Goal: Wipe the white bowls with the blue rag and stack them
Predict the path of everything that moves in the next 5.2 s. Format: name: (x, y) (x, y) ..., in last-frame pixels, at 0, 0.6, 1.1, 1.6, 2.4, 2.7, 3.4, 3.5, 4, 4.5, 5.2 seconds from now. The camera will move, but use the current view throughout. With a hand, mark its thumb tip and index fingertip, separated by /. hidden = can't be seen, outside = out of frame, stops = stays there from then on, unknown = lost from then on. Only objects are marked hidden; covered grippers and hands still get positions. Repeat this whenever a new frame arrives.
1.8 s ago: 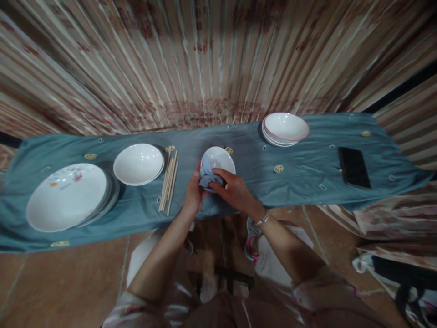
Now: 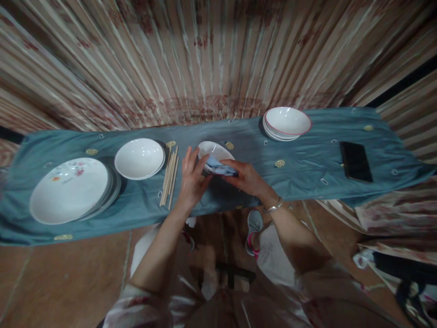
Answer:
white bowl with red flower pattern: (216, 158) (212, 159) (210, 158) (209, 159) (207, 161) (207, 165) (209, 164) stops
blue rag: (220, 167) (233, 155) (248, 146) (236, 149) (213, 149) (211, 148) (219, 141) (220, 141) (229, 174) (228, 178) (225, 143)
left hand: (210, 173)/(209, 156) (211, 174)/(209, 171) (214, 171)/(215, 171) unknown
right hand: (222, 178)/(215, 165) (239, 152)/(234, 153) (253, 146)/(253, 138) (240, 152)/(240, 138) (215, 165)/(208, 146) (209, 169)/(200, 149) (219, 157)/(212, 140) (222, 155)/(214, 139) (231, 149)/(224, 142) (232, 153)/(224, 150) (224, 159)/(220, 140)

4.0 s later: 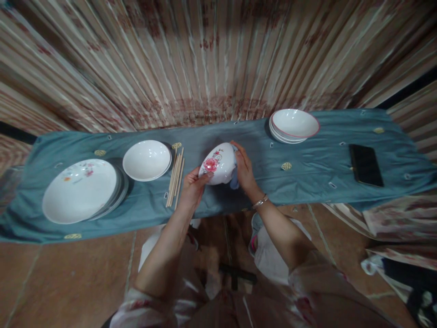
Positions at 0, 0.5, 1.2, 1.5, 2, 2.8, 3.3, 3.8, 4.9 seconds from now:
blue rag: (235, 176) (233, 180) (232, 145) (225, 146) (221, 146) (233, 176) (232, 179) (237, 179) (236, 181)
left hand: (215, 173)/(214, 167) (215, 173)/(213, 167) (219, 175)/(215, 168) (218, 174)/(215, 167) (218, 174)/(215, 168) (217, 174)/(214, 167) (217, 175)/(214, 169) (224, 176)/(221, 171) (213, 171)/(209, 162)
right hand: (237, 151)/(229, 144) (238, 155)/(229, 152) (231, 162)/(227, 143) (220, 171)/(216, 148) (220, 168)/(212, 150) (235, 151)/(227, 143) (236, 153)/(229, 149) (240, 148)/(232, 145) (234, 149)/(229, 144)

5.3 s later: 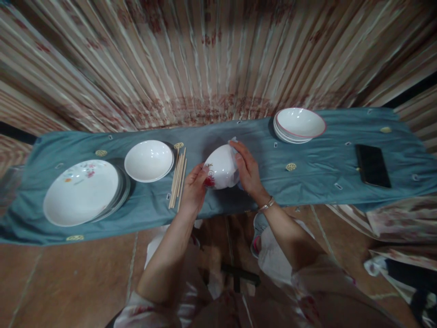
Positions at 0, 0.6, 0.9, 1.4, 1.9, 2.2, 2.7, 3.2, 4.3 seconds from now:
blue rag: (235, 155) (235, 183) (232, 187) (237, 185) (244, 179) (244, 180) (241, 153) (240, 179) (228, 190)
left hand: (211, 166)/(210, 165) (202, 164)/(200, 169) (201, 164)/(198, 169) (205, 162)/(205, 168) (213, 167)/(210, 162) (213, 166)/(211, 165) (216, 168)/(213, 168) (211, 164)/(208, 165) (201, 161)/(205, 156)
right hand: (238, 155)/(228, 145) (238, 155)/(230, 148) (239, 159)/(231, 152) (242, 152)/(234, 148) (247, 147)/(239, 142) (247, 149)/(237, 142) (243, 152)/(233, 140) (242, 148)/(231, 145) (228, 173)/(232, 157)

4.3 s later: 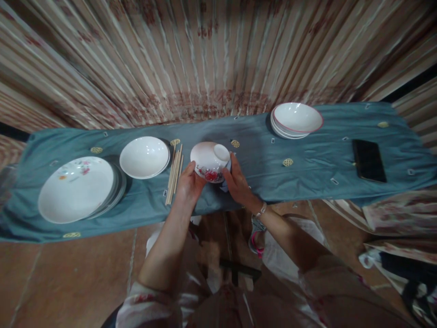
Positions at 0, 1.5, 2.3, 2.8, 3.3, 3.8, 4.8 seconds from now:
white bowl with red flower pattern: (210, 161) hidden (219, 161) (225, 161) (225, 161) (229, 157) (220, 161)
blue rag: (225, 187) (209, 163) (224, 179) (244, 167) (244, 166) (245, 166) (236, 171)
right hand: (224, 170)/(229, 153) (209, 183)/(199, 166) (224, 161)/(211, 141) (237, 146)/(228, 138) unknown

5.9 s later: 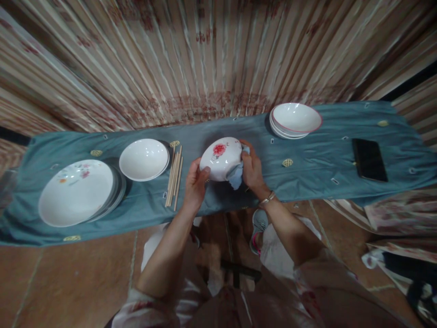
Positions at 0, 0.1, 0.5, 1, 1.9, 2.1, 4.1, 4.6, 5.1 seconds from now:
white bowl with red flower pattern: (221, 159) (223, 157) (226, 156) (223, 158) (218, 163) (218, 163) (219, 161) (216, 162) (208, 156)
blue rag: (236, 175) (237, 174) (239, 173) (236, 174) (233, 170) (233, 171) hidden hidden (219, 177)
left hand: (210, 168)/(207, 161) (212, 168)/(210, 162) (219, 171)/(213, 165) (216, 170)/(212, 164) (214, 164)/(210, 165) (213, 164)/(209, 166) (208, 164)/(212, 164) (200, 159)/(204, 159) (191, 157)/(197, 149)
right hand: (244, 151)/(237, 141) (246, 150)/(240, 139) (246, 150)/(241, 136) (241, 154)/(238, 137) (236, 159)/(229, 140) (238, 157)/(232, 141) unknown

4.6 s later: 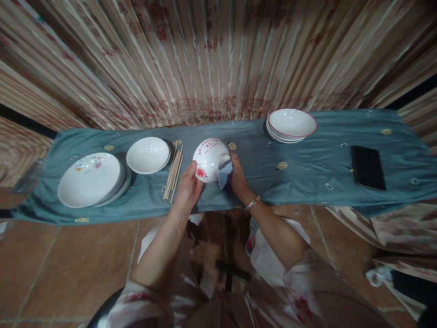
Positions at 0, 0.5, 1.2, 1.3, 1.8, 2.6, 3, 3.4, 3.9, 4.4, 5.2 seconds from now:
white bowl with red flower pattern: (211, 160) (205, 155) (202, 156) (202, 157) (205, 158) (206, 160) (204, 159) (202, 158) (205, 156) stops
blue rag: hidden (214, 175) (207, 190) (207, 187) (209, 162) (218, 176) (221, 163) (219, 162) (219, 162) (221, 162) (222, 169)
left hand: (196, 157)/(201, 158) (188, 154)/(195, 148) (189, 154)/(194, 146) (189, 153)/(194, 147) (195, 158)/(199, 156) (195, 161)/(197, 162) (191, 158)/(193, 154) (189, 156)/(193, 153) (195, 156)/(198, 157) stops

